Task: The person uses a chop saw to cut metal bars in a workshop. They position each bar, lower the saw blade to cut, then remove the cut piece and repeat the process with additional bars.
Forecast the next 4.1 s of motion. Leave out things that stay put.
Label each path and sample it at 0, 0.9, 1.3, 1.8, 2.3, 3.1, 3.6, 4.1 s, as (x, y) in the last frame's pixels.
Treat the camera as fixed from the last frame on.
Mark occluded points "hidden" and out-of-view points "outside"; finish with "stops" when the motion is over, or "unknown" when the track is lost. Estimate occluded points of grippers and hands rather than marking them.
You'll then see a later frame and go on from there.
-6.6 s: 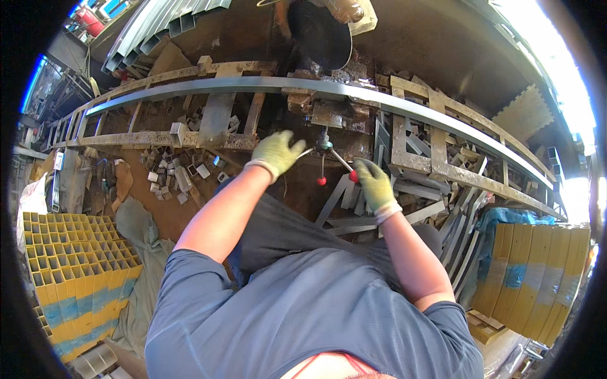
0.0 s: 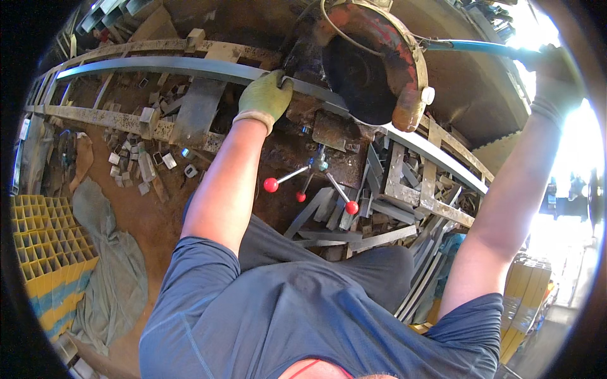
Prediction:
chop saw head with blue lever: (375, 62) (365, 59) (368, 60) (368, 62) (364, 61) (367, 60) (362, 57) (366, 71)

